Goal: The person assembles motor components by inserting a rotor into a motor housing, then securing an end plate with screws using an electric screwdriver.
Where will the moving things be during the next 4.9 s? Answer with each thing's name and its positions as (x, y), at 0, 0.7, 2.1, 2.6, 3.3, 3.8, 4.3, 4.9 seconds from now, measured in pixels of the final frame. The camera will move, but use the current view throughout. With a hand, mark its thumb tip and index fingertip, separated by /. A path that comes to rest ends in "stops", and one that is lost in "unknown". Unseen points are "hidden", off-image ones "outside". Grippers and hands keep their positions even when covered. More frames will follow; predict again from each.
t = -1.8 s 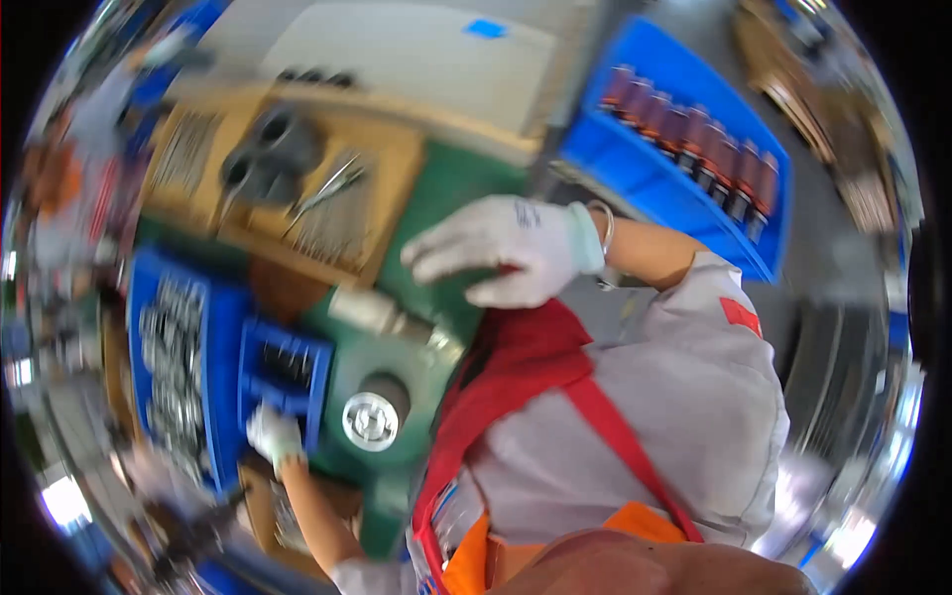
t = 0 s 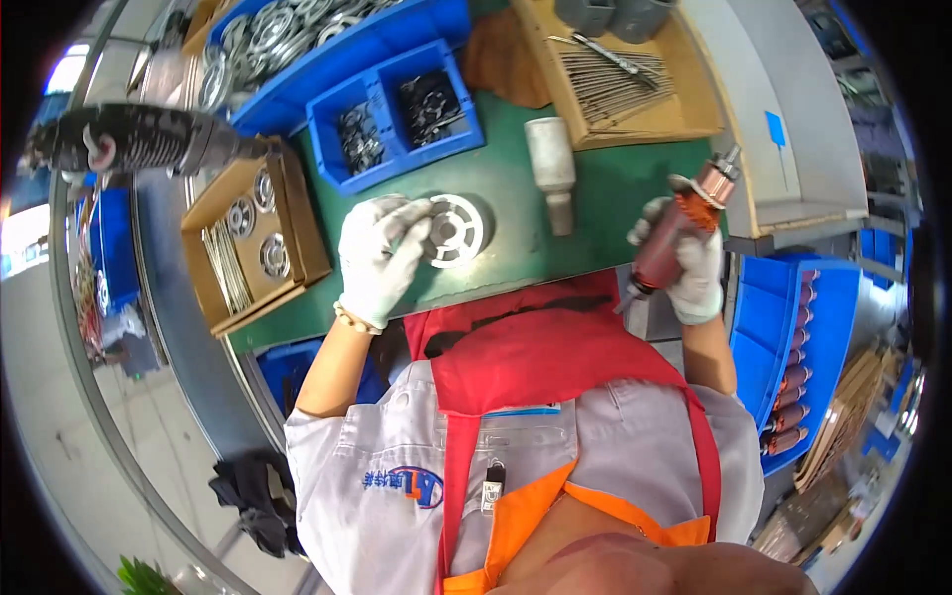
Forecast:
copper-wound motor rotor: (681, 231) (642, 222) (435, 204) (446, 211) stops
bottle-shaped metal guide sleeve: (552, 171) (552, 171) (552, 171) (509, 127) (393, 201) stops
gray cylindrical motor housing: hidden hidden hidden hidden hidden hidden (697, 78) (627, 233)
round silver end plate: (452, 231) (449, 232) (446, 242) (463, 217) (436, 217) (418, 238) (451, 226) (461, 214)
left hand: (423, 222)/(421, 204) (470, 266)/(427, 197) (479, 261)/(435, 190) (496, 249)/(440, 180) (464, 250)/(407, 183) (428, 269)/(373, 197) (479, 259)/(408, 197) (509, 312)/(507, 267)
right hand: (690, 248)/(681, 185) (621, 243)/(623, 186) (416, 248)/(396, 196) (539, 157)/(504, 113) (733, 22)/outside (673, 66)/(671, 64) (697, 79)/(706, 77) (657, 211)/(620, 175)

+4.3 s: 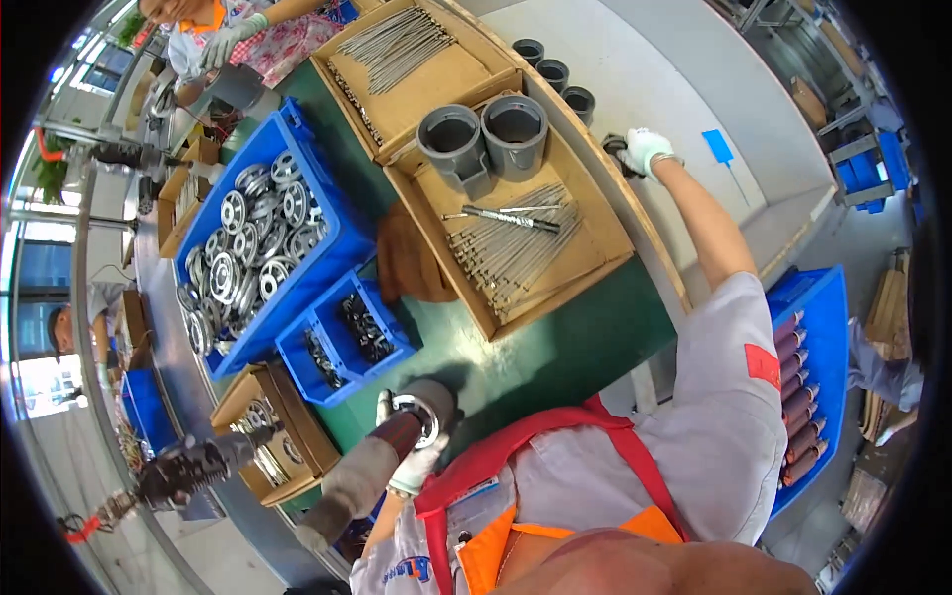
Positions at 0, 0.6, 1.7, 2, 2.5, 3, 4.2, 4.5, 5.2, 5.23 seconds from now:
copper-wound motor rotor: (399, 433) (399, 433) (399, 433) (399, 433) (399, 433) (399, 433) (399, 433) (410, 450) (399, 453) (400, 452)
gray cylindrical motor housing: (620, 153) (551, 409) (460, 540) outside (295, 555) (363, 491) (442, 427) (412, 443) stops
left hand: (445, 439)/(378, 396) (480, 471)/(469, 439) (495, 547)/(465, 482) outside/(215, 579) (379, 568)/(253, 496) (412, 489)/(372, 446) (450, 430)/(392, 388) (432, 420)/(390, 392) (418, 428)/(390, 378) (421, 428)/(391, 379)
right hand: (620, 156)/(629, 146) (577, 374)/(534, 357) (526, 455)/(499, 438) (376, 478)/(329, 424) (401, 482)/(350, 436) (345, 532)/(298, 517) (413, 445)/(364, 370) (417, 477)/(372, 395) (431, 477)/(360, 407) (431, 479)/(361, 406)

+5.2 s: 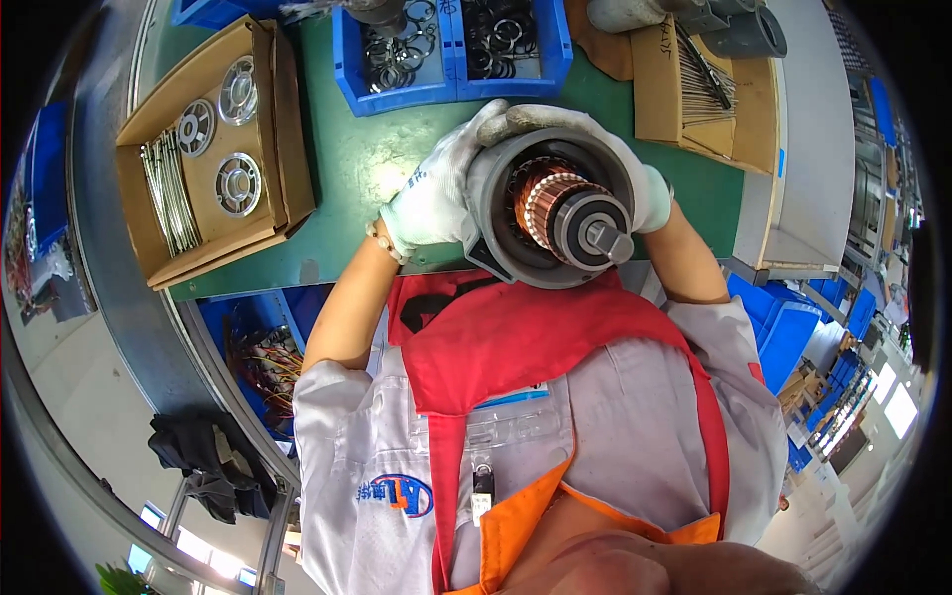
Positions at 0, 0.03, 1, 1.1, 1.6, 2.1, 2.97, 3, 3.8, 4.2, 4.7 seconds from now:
gray cylindrical motor housing: (549, 208) (549, 208) (545, 213) (546, 211) (535, 202) (538, 191) (527, 199) stops
vented motor end cap with wires: hidden hidden hidden hidden hidden hidden hidden hidden (288, 276) (290, 277) (248, 348)
left hand: (494, 199)/(495, 113) (495, 201)/(498, 115) (504, 179)/(489, 128) (502, 177)/(489, 127) (517, 238)/(477, 131) (507, 229)/(479, 149) (460, 301)/(396, 243) (450, 302)/(397, 250) (287, 280)/(287, 288) (284, 279)/(282, 284) (241, 374)/(229, 360)
right hand: (570, 277)/(516, 112) (569, 279)/(516, 112) (545, 267)/(525, 114) (547, 267)/(527, 114) (543, 23)/(530, 2) (514, 26)/(515, 16) (613, 263)/(613, 208) (609, 259)/(608, 183) (702, 225)/(694, 59) (762, 186)/(766, 94) (740, 359)/(743, 270)

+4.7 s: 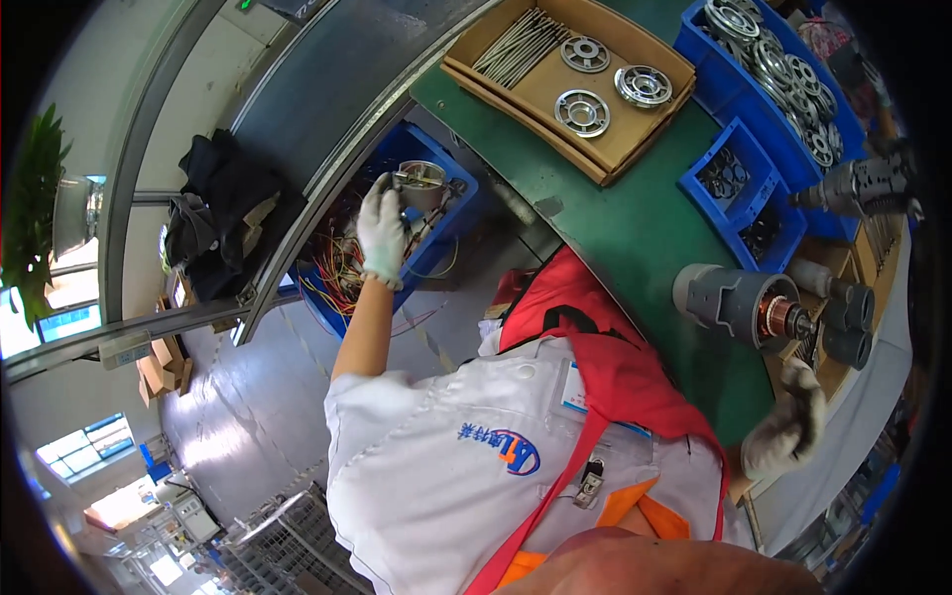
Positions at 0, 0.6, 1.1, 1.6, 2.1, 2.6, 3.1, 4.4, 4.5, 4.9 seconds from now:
vented motor end cap with wires: (419, 186) (760, 420) (852, 410) (849, 355) (823, 334) (796, 322) stops
long steel bolt: hidden hidden hidden hidden hidden hidden hidden (881, 230) (878, 230) (860, 294)
left hand: (393, 190)/(392, 173) (729, 336)/(730, 347) (725, 371)/(736, 348) (753, 337)/(787, 294) (760, 357)/(801, 221) (751, 305)/(780, 257) (534, 70)/(526, 61) (868, 279)/(881, 253) (865, 283)/(876, 259) (836, 307)/(855, 297)
right hand: (790, 443)/(815, 391) (743, 477)/(799, 422) (814, 429)/(875, 390) (790, 365)/(869, 334) (756, 364)/(824, 294) (731, 357)/(809, 297) (799, 415)/(868, 373) (866, 473)/(872, 457) (866, 488)/(874, 470) (864, 455)/(874, 439)

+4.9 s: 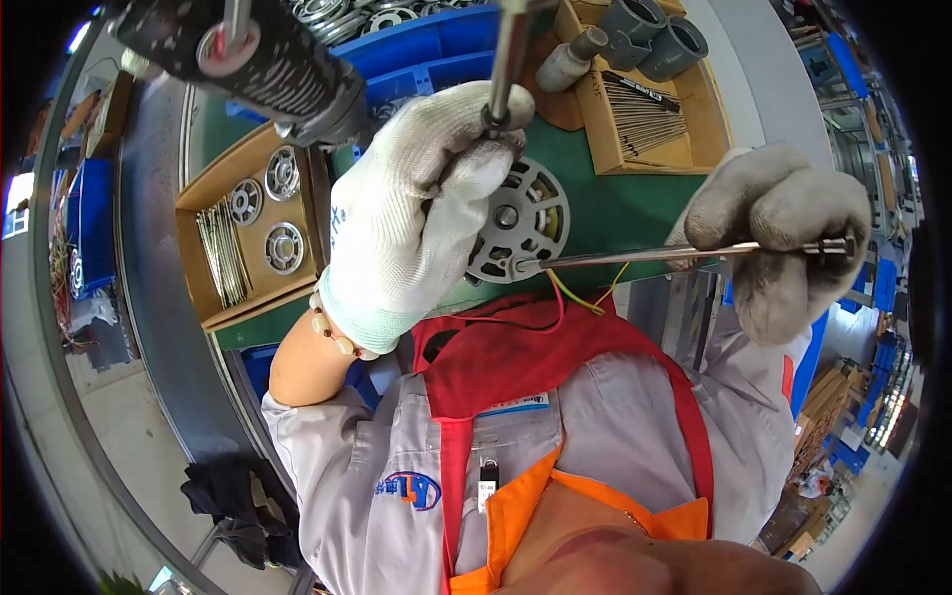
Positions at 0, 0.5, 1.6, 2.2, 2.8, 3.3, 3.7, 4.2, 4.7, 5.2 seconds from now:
vented motor end cap with wires: (515, 220) (515, 220) (515, 220) (515, 220) (515, 220) (515, 220) (515, 220) (515, 220) (508, 236) (520, 249)
long steel bolt: (503, 89) (571, 123) (574, 122) (576, 118) (577, 121) (573, 120) (567, 120) (558, 117) hidden hidden
long steel bolt: (692, 253) (579, 283) hidden hidden hidden hidden hidden (528, 290) stops
left hand: (492, 157)/(504, 102) (503, 172)/(491, 125) (506, 172)/(498, 130) (508, 172)/(500, 130) (499, 175)/(495, 133) (502, 176)/(498, 134) (498, 174)/(496, 136) (494, 175)/(498, 142) (524, 288)/(481, 175) (527, 301)/(501, 186)
right hand: (765, 252)/(765, 195) (574, 297)/(548, 273) (555, 310)/(532, 265) (566, 310)/(529, 270) (566, 308)/(527, 265) (570, 311)/(533, 269) (583, 294)/(539, 275) (612, 313)/(548, 141) (522, 195)/(484, 159) (543, 235)/(508, 194)

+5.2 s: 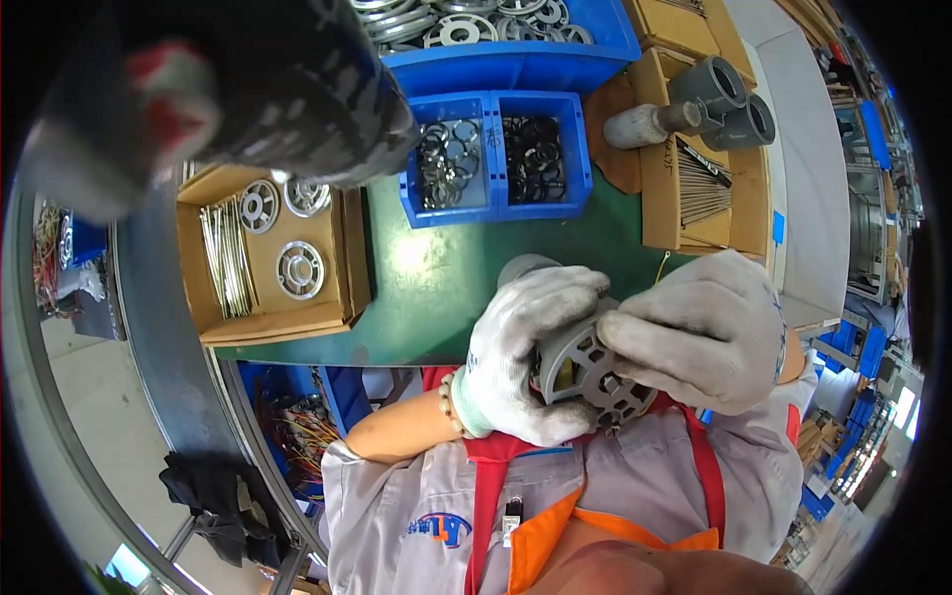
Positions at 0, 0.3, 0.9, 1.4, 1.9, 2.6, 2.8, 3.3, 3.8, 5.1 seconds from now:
gray cylindrical motor housing: hidden hidden hidden hidden hidden hidden (549, 347) (552, 365) (541, 331) (559, 363)
vented motor end cap with wires: (598, 370) (595, 376) (598, 373) (594, 350) (584, 323) (565, 335) (561, 338) (584, 320) hidden (581, 316)
black power screwdriver: (245, 89) (245, 89) (245, 89) (245, 89) outside (689, 254) (726, 210) (631, 56) (710, 240) (688, 78)
left hand: (586, 411)/(589, 293) (582, 410)/(590, 295) (582, 409)/(589, 293) (577, 357)/(573, 262) (549, 314)/(563, 238) (524, 260)/(523, 235) (531, 290)/(527, 239) (543, 307)/(542, 231) (526, 259)/(516, 215) (530, 299)/(518, 223)
right hand: (626, 365)/(613, 333) (628, 366)/(610, 333) (632, 358)/(613, 329) (621, 323)/(611, 293) (361, 339)/(366, 93) (598, 562)/(650, 542) outside/(701, 567) (625, 376)/(658, 199) (590, 534)/(600, 474) (681, 539)/(770, 407)

